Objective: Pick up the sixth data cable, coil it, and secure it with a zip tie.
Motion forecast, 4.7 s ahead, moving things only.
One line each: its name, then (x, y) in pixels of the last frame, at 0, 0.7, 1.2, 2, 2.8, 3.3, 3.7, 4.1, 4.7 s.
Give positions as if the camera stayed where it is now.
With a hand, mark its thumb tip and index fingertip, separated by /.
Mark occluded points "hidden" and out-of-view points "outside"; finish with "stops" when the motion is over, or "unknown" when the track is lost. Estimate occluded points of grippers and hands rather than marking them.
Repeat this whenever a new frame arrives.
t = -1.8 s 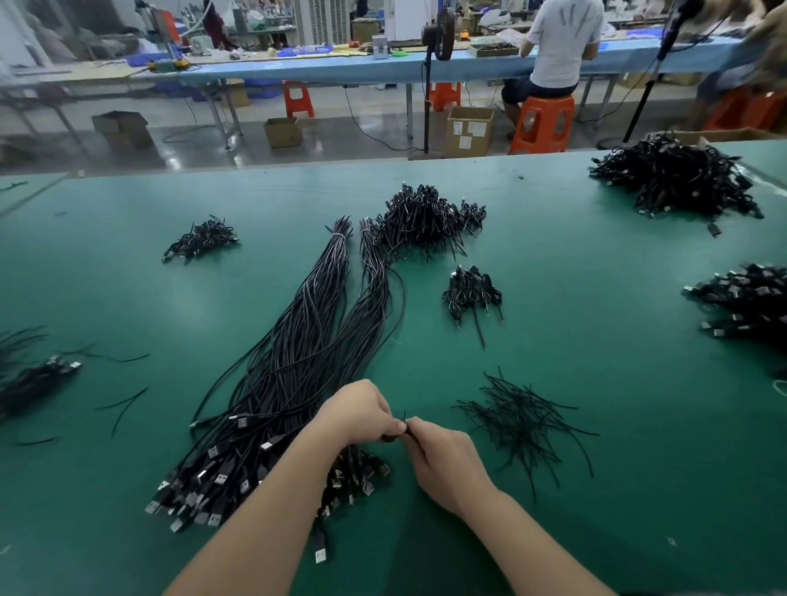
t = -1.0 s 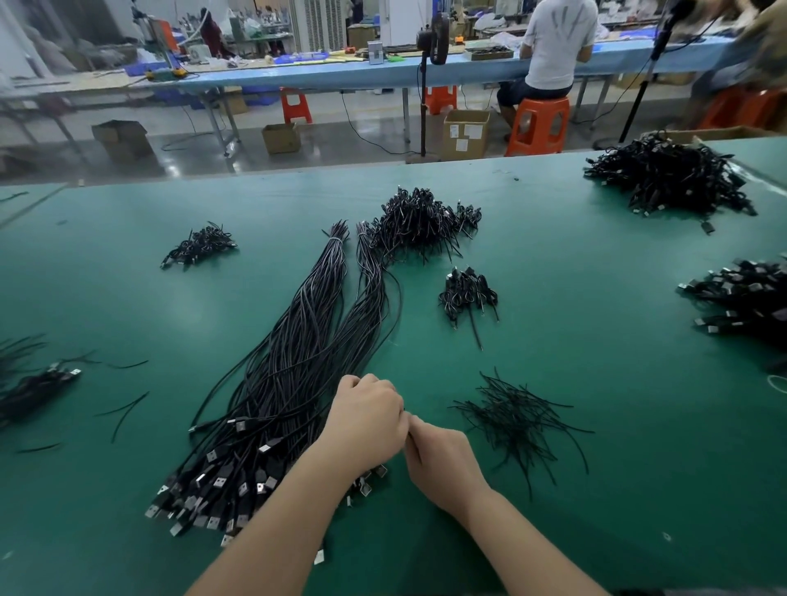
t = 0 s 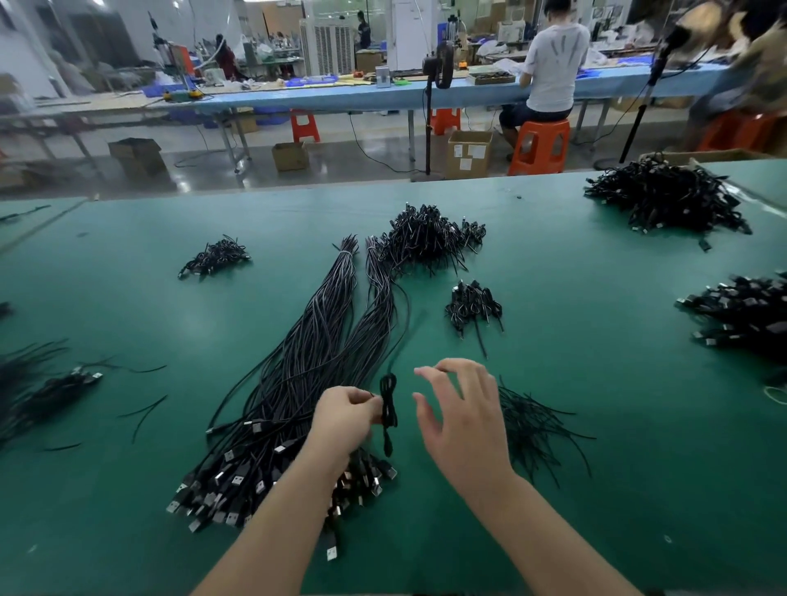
black USB data cable: (389, 403) (403, 396) (411, 409) (425, 434) (408, 397) (417, 405) (416, 408) (424, 407) (418, 401)
black zip tie: (384, 404) (398, 406) (406, 415) (410, 415) (399, 397) (403, 395) (409, 401) (414, 398) (408, 394)
left hand: (377, 400)/(379, 406) (393, 405)/(398, 413) (399, 413)/(400, 421) (389, 416)/(400, 419) (392, 394)/(397, 400) (391, 395)/(394, 404) (400, 402)/(402, 411) (402, 393)/(404, 403) (391, 388)/(397, 397)
right hand: (418, 394)/(422, 371) (399, 410)/(400, 418) (407, 418)/(401, 432) (405, 410)/(408, 434) (400, 403)/(388, 395) (412, 396)/(406, 395) (408, 393)/(411, 378) (419, 392)/(407, 380) (414, 388)/(412, 386)

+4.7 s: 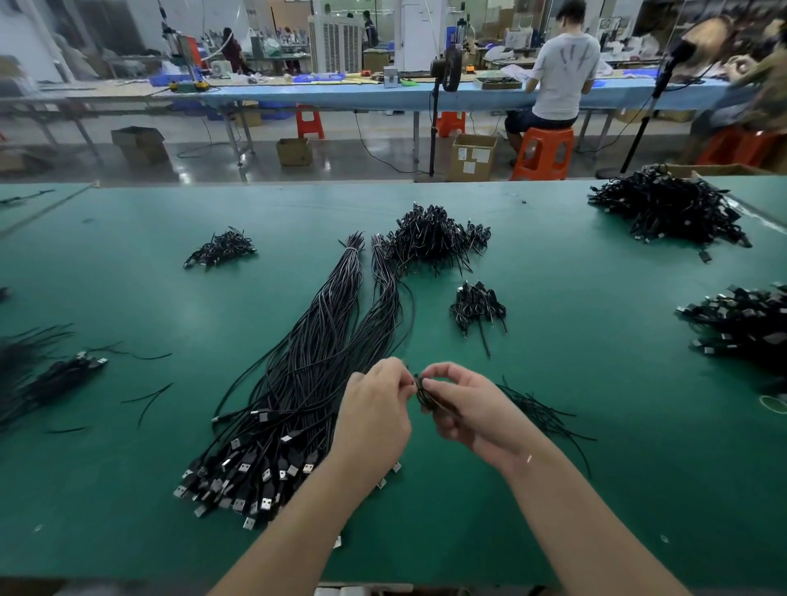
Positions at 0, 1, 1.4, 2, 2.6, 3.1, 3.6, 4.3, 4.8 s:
black USB data cable: (427, 396) (417, 384) (415, 394) (419, 382) (416, 384) (418, 396) (415, 387) stops
black zip tie: (417, 388) (409, 382) (408, 390) (405, 383) (407, 381) (411, 389) (402, 383) (406, 383) (406, 388)
right hand: (423, 382)/(421, 381) (426, 379)/(416, 370) (415, 380)/(408, 377) (409, 389)/(407, 378) (422, 377)/(409, 361) (414, 382)/(420, 376) (415, 395)/(405, 381) (420, 399)/(403, 378) (416, 409)/(404, 375)

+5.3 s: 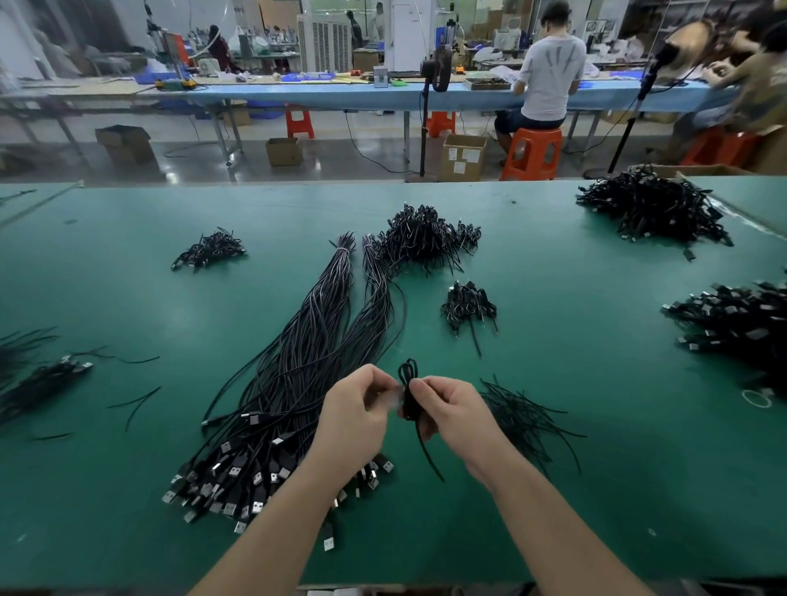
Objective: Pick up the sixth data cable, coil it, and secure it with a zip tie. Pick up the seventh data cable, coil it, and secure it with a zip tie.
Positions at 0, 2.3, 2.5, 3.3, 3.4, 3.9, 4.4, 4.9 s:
black USB data cable: (409, 391) hidden (453, 301) stops
black USB data cable: hidden hidden hidden hidden hidden (333, 457) (377, 389) (394, 343)

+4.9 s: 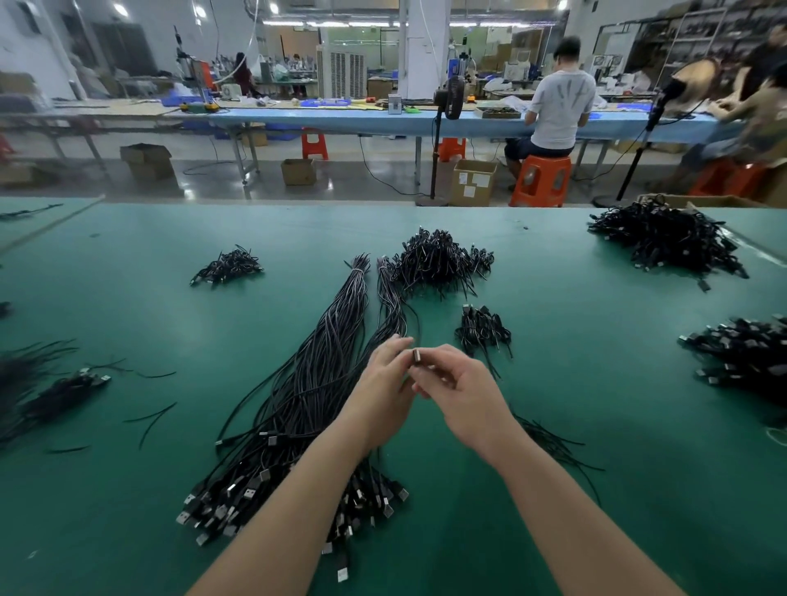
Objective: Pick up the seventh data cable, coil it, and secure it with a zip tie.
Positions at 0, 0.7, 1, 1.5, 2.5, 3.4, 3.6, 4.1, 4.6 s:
black USB data cable: (414, 369) (463, 337) (430, 392) (407, 413) (415, 347) (410, 382) (399, 373) (379, 385) (382, 381)
left hand: (415, 374)/(423, 349) (369, 430)/(393, 405) (419, 337)/(439, 344) (449, 341)/(466, 370) (434, 317)/(463, 334) (414, 392)/(448, 397) (404, 381)/(432, 368) (367, 360)/(388, 352) (365, 356)/(390, 349)
right hand: (412, 369)/(397, 359) (581, 218)/(568, 199) (474, 313)/(471, 306) (457, 319)/(450, 325) (434, 363)/(410, 411) (413, 357)/(411, 340) (407, 351)/(427, 327) (389, 374)/(386, 358) (402, 376)/(397, 366)

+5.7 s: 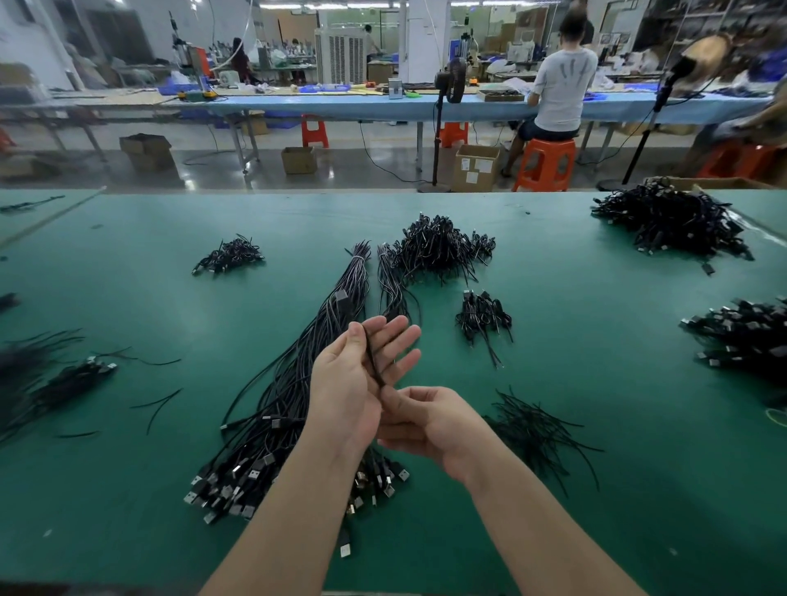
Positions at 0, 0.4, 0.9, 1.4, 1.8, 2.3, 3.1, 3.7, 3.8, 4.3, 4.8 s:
black USB data cable: (373, 362) (367, 362) (391, 399) (412, 394) (382, 400) (347, 374) (385, 396) (394, 404) (390, 402) (392, 384) (408, 391)
left hand: (355, 325)/(384, 324) (350, 324)/(379, 318) (390, 362)/(422, 359) (406, 382)/(430, 379) (368, 368)/(387, 364) (311, 346)/(340, 335) (390, 359)/(420, 365) (394, 369)/(424, 378) (389, 368)/(415, 374) (378, 355)/(403, 357) (401, 358)/(429, 365)
right hand: (375, 392)/(378, 409) (373, 398)/(380, 411) (394, 369)/(384, 370) (402, 320)/(393, 331) (391, 327)/(381, 343) (393, 385)/(375, 391) (409, 383)/(406, 392) (428, 343)/(420, 349) (423, 349)/(414, 348) (401, 427)/(404, 432) (410, 430)/(399, 431)

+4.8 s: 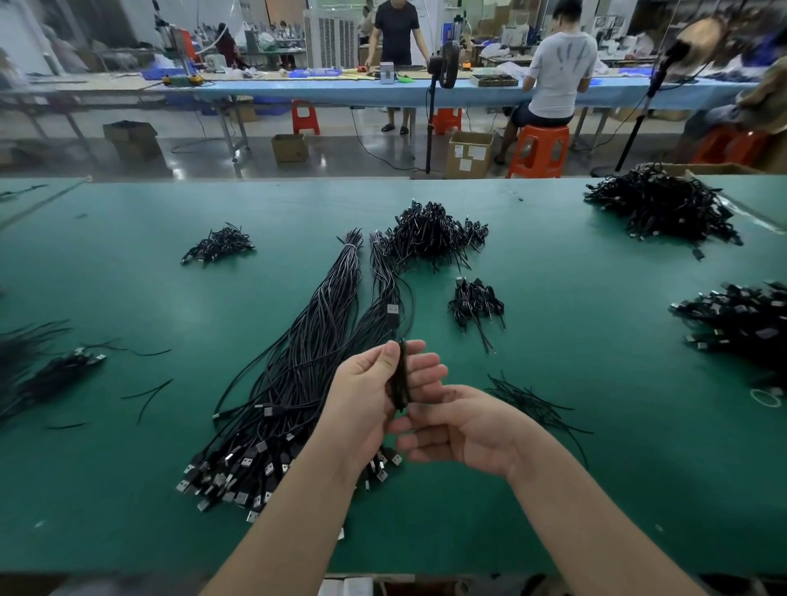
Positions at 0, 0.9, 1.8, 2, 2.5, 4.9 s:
black USB data cable: (400, 376) (382, 370) (404, 380) (408, 382) (417, 390) hidden
left hand: (392, 344)/(420, 350) (375, 342)/(396, 347) (405, 353)/(428, 364) (410, 356)/(433, 368) (411, 367)/(421, 386) (488, 396)/(483, 403)
right hand: (402, 414)/(391, 416) (390, 423)/(387, 398) (389, 414)/(392, 380) (386, 406)/(393, 379) (411, 404)/(404, 407) unknown

